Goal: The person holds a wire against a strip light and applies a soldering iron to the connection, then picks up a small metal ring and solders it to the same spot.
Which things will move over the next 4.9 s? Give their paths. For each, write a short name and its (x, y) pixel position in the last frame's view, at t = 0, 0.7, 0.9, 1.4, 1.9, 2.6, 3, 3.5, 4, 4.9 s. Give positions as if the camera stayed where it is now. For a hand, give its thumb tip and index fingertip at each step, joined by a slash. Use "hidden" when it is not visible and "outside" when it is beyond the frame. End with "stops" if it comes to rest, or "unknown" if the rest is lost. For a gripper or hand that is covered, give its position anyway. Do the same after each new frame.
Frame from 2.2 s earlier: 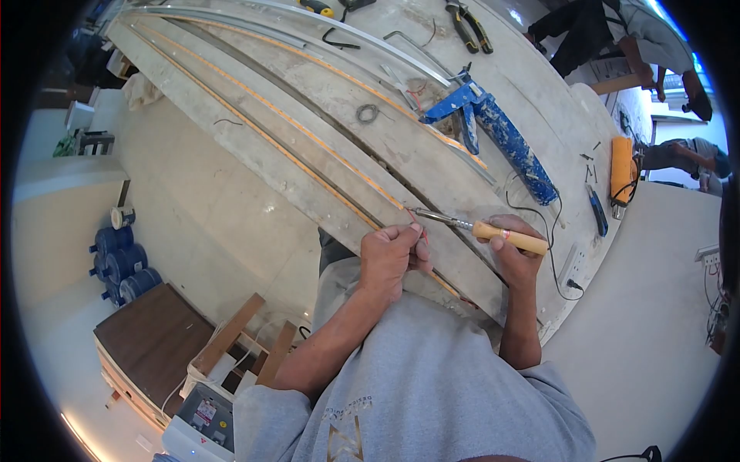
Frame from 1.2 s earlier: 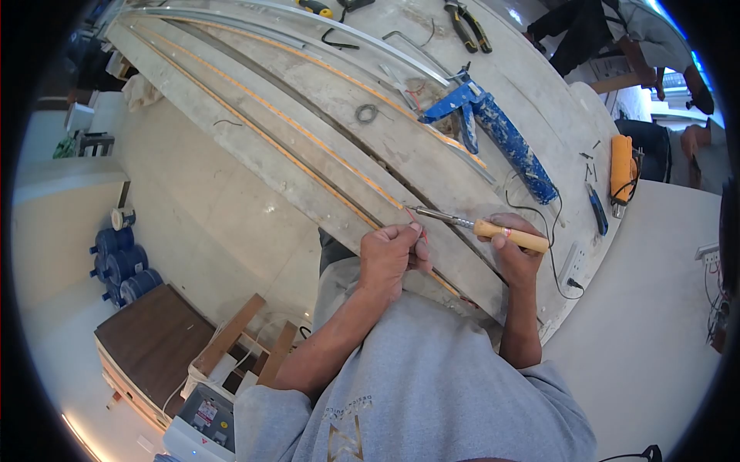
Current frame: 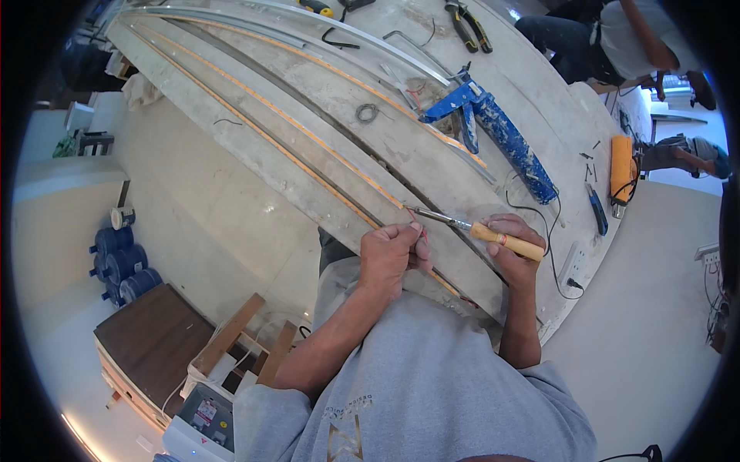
wooden-handled soldering iron: (479, 231) (481, 230) (485, 228) (492, 225) (496, 222) (478, 146) (466, 136) (442, 134) (477, 158) (473, 167)
right hand: (488, 245)/(493, 223) (489, 245)/(494, 223) (497, 243)/(498, 222) (503, 240)/(505, 218) (508, 238)/(511, 215) (490, 157)/(493, 141) (476, 148)/(482, 127) (454, 140)/(453, 117) (487, 169)/(490, 146) (485, 181)/(487, 158)

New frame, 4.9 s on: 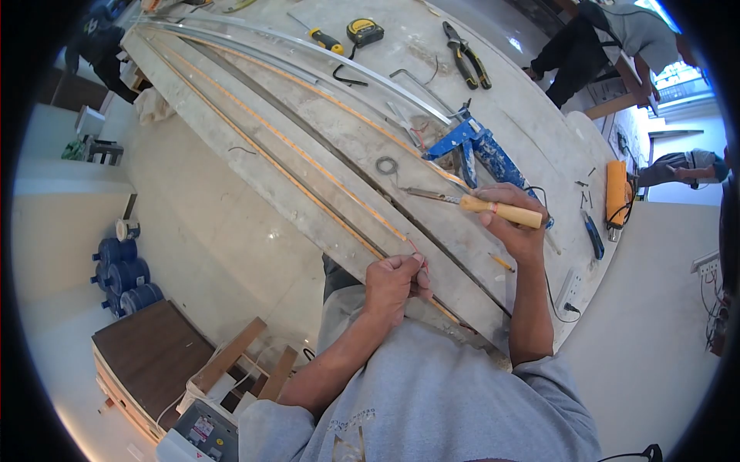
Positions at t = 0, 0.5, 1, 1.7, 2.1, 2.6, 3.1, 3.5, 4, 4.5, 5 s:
wooden-handled soldering iron: (471, 202) (469, 203) (471, 202) (473, 200) (486, 210) (476, 207) (481, 215) (484, 247) (480, 252) stops
right hand: (482, 214)/(484, 193) (481, 212)/(482, 192) (482, 212)/(482, 193) (491, 199)/(488, 193) (506, 210)/(503, 201) (495, 208)/(491, 200) (500, 220)/(496, 207) (499, 254)/(496, 238) (494, 259)/(492, 240) (493, 266)/(492, 245) (494, 268)/(493, 246)

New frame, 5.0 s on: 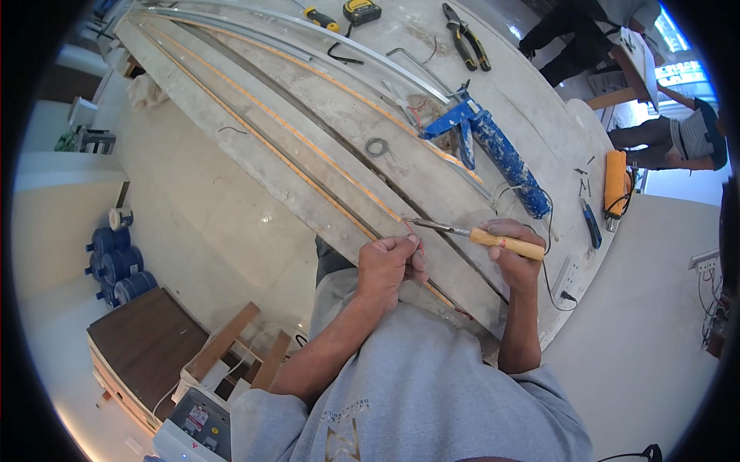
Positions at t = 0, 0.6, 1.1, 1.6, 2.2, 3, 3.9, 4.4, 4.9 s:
wooden-handled soldering iron: (478, 236) (472, 199) (477, 201) (474, 201) (486, 223) (476, 241) stops
right hand: (493, 251)/(492, 229) (484, 212)/(485, 191) (491, 214)/(490, 191) (490, 213)/(489, 191) (498, 239)/(500, 217) (488, 254)/(490, 233) stops

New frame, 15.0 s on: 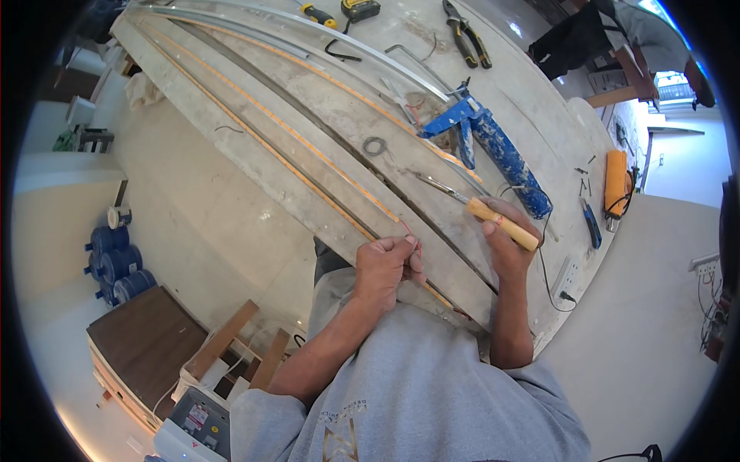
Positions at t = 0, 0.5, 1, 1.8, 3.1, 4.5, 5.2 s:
right hand: (484, 221)/(491, 200) (483, 224)/(488, 203) (484, 224)/(490, 203) (487, 223)/(492, 202) (484, 221)/(488, 201) (487, 218)/(488, 198) (500, 228)/(498, 207)

